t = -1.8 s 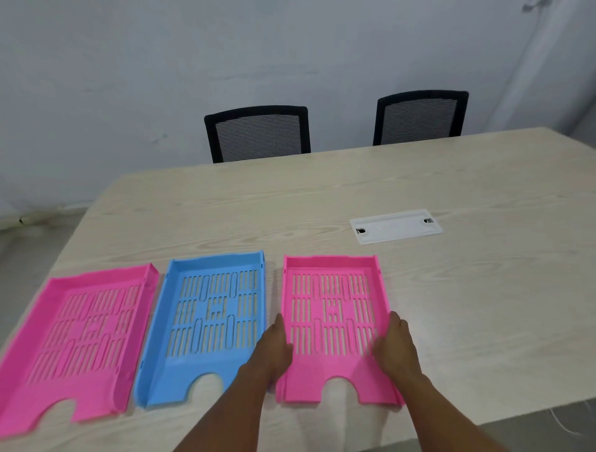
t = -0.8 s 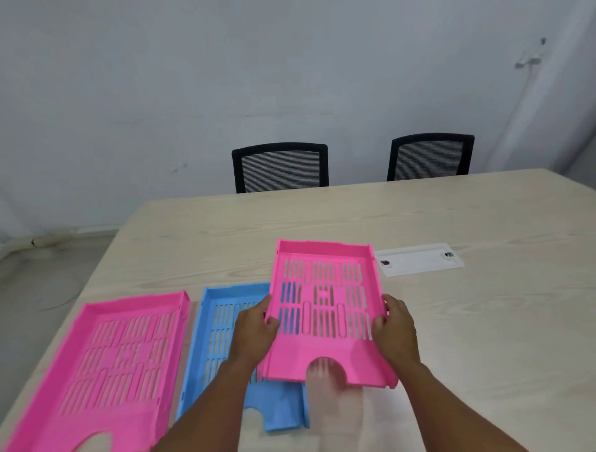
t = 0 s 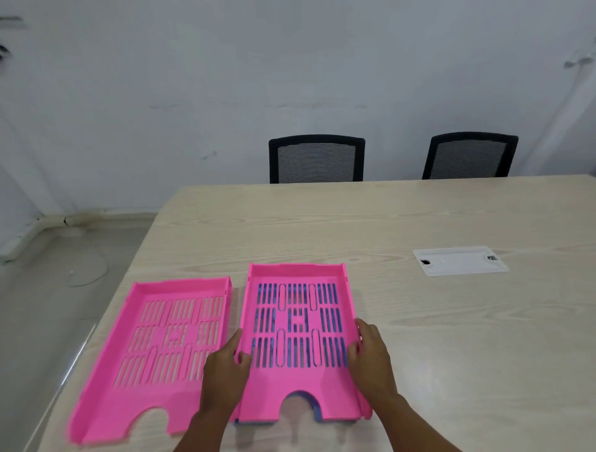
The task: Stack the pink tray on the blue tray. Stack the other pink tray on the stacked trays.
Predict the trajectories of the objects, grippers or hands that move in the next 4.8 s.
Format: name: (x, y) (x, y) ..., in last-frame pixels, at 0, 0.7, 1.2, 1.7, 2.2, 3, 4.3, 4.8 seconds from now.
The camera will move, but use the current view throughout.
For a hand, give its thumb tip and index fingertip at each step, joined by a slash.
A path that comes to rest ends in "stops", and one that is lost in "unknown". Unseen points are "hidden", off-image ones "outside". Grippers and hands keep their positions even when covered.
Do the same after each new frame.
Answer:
pink plastic letter tray: (170, 347) (170, 347) (170, 347) (170, 347) (170, 347) (170, 347) (178, 318) (287, 317)
left hand: (242, 355)/(238, 327) (237, 355)/(236, 329) (235, 350)/(230, 325) (244, 353)/(229, 331) (241, 347)/(235, 335) (157, 350)/(156, 339) (91, 363)/(100, 343) (220, 351)/(225, 335)
right hand: (356, 342)/(350, 322) (352, 342)/(346, 322) (348, 338)/(345, 317) (339, 339)/(341, 321) (345, 334)/(340, 337) (235, 317)/(238, 304) (237, 313)/(239, 286) (351, 327)/(340, 307)

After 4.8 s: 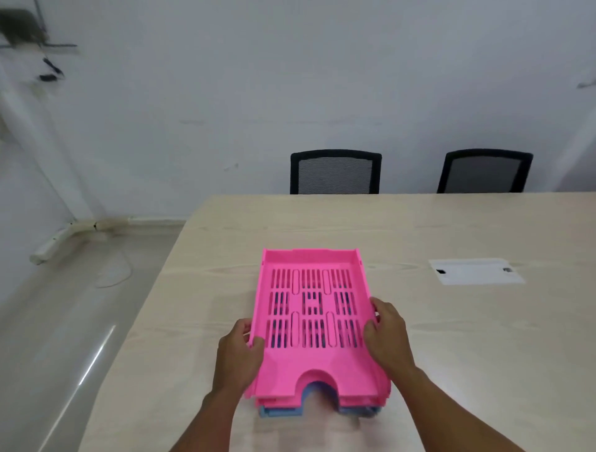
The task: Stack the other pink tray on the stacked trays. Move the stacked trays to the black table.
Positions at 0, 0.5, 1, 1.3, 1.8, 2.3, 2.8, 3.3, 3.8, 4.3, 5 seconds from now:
pink plastic letter tray: (315, 332) (315, 332) (315, 332) (317, 330) (317, 329) (287, 346) (138, 428) outside outside outside outside
pink plastic letter tray: (313, 313) (317, 316) (317, 316) (317, 315) (316, 315) (285, 333) (123, 423) outside outside outside outside
blue plastic letter tray: (315, 342) (315, 342) (315, 342) (317, 340) (316, 340) (288, 355) (147, 436) outside outside outside outside
left hand: (255, 338)/(259, 324) (264, 338)/(266, 327) (273, 324)/(266, 322) (271, 313)/(280, 326) (276, 323)/(285, 332) (243, 364)/(250, 364) outside outside outside unknown
right hand: (373, 323)/(362, 304) (376, 323)/(368, 304) (369, 314)/(374, 301) (369, 311)/(354, 326) (369, 312)/(346, 328) (339, 325)/(322, 337) (188, 375)/(183, 390) outside outside outside outside

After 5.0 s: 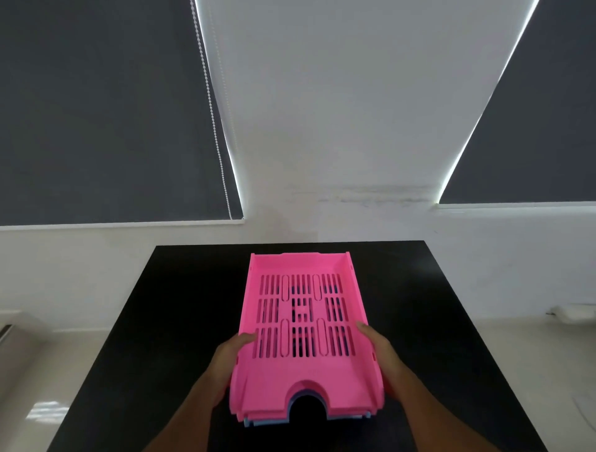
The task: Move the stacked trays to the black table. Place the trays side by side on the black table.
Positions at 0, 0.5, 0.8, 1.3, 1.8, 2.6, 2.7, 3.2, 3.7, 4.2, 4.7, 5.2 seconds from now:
pink plastic letter tray: (303, 335) (301, 318) (301, 318) (301, 318) (301, 318) (301, 318) (301, 318) (301, 318) (303, 319) (297, 312) (237, 310) (196, 327)
pink plastic letter tray: (302, 322) (302, 304) (304, 300) (369, 291) (416, 300) (412, 318) stops
blue plastic letter tray: (303, 345) (303, 327) stops
left hand: (256, 339)/(262, 340) (257, 307)/(264, 299) (259, 298)/(269, 298) (328, 284)/(335, 271) (391, 291)/(395, 285) (396, 311)/(391, 297) (397, 307)/(391, 290) (347, 280)/(345, 269) (265, 313)/(261, 300) (254, 319)/(258, 318) (183, 320)/(191, 315) (124, 333)/(135, 327)
right hand: (354, 326)/(343, 331) (352, 310)/(356, 293) (359, 300)/(354, 291) (430, 298)/(425, 292) (481, 297)/(475, 293) (468, 311)/(467, 306) (467, 305)/(470, 296) (412, 288)/(408, 280) (352, 313)/(350, 306) (349, 310)/(346, 311) (287, 296)/(279, 291) (228, 319)/(228, 308)

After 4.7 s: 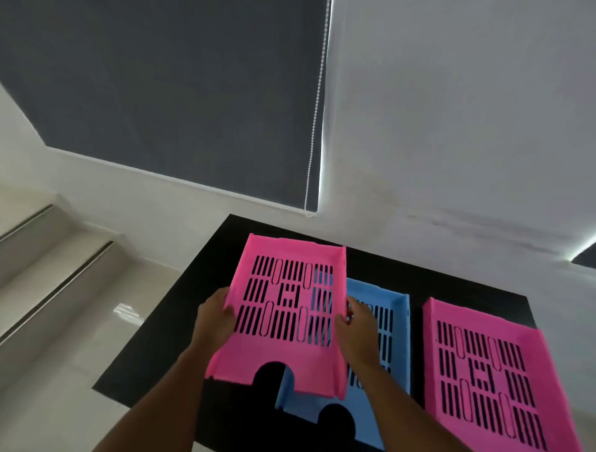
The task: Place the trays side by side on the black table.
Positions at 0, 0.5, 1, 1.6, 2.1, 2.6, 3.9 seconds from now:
pink plastic letter tray: (286, 306) (244, 305) (248, 308) (246, 307) (246, 307) (250, 312) (261, 294)
pink plastic letter tray: (485, 386) (485, 386) (485, 386) (485, 386) (485, 386) (461, 379) (461, 358)
blue plastic letter tray: (352, 349) (352, 349) (352, 349) (352, 349) (352, 349) (348, 346) (355, 320)
left hand: (234, 304)/(242, 301) (183, 293)/(194, 291) (190, 300)/(198, 290) (267, 313)/(263, 299) (302, 341)/(292, 314) (299, 345)/(296, 320) (312, 316)/(306, 295)
right hand: (341, 315)/(335, 306) (275, 313)/(278, 301) (277, 321)/(275, 313) (353, 341)/(361, 331) (405, 385)/(441, 384) (405, 384)/(402, 386) (402, 359)/(404, 360)

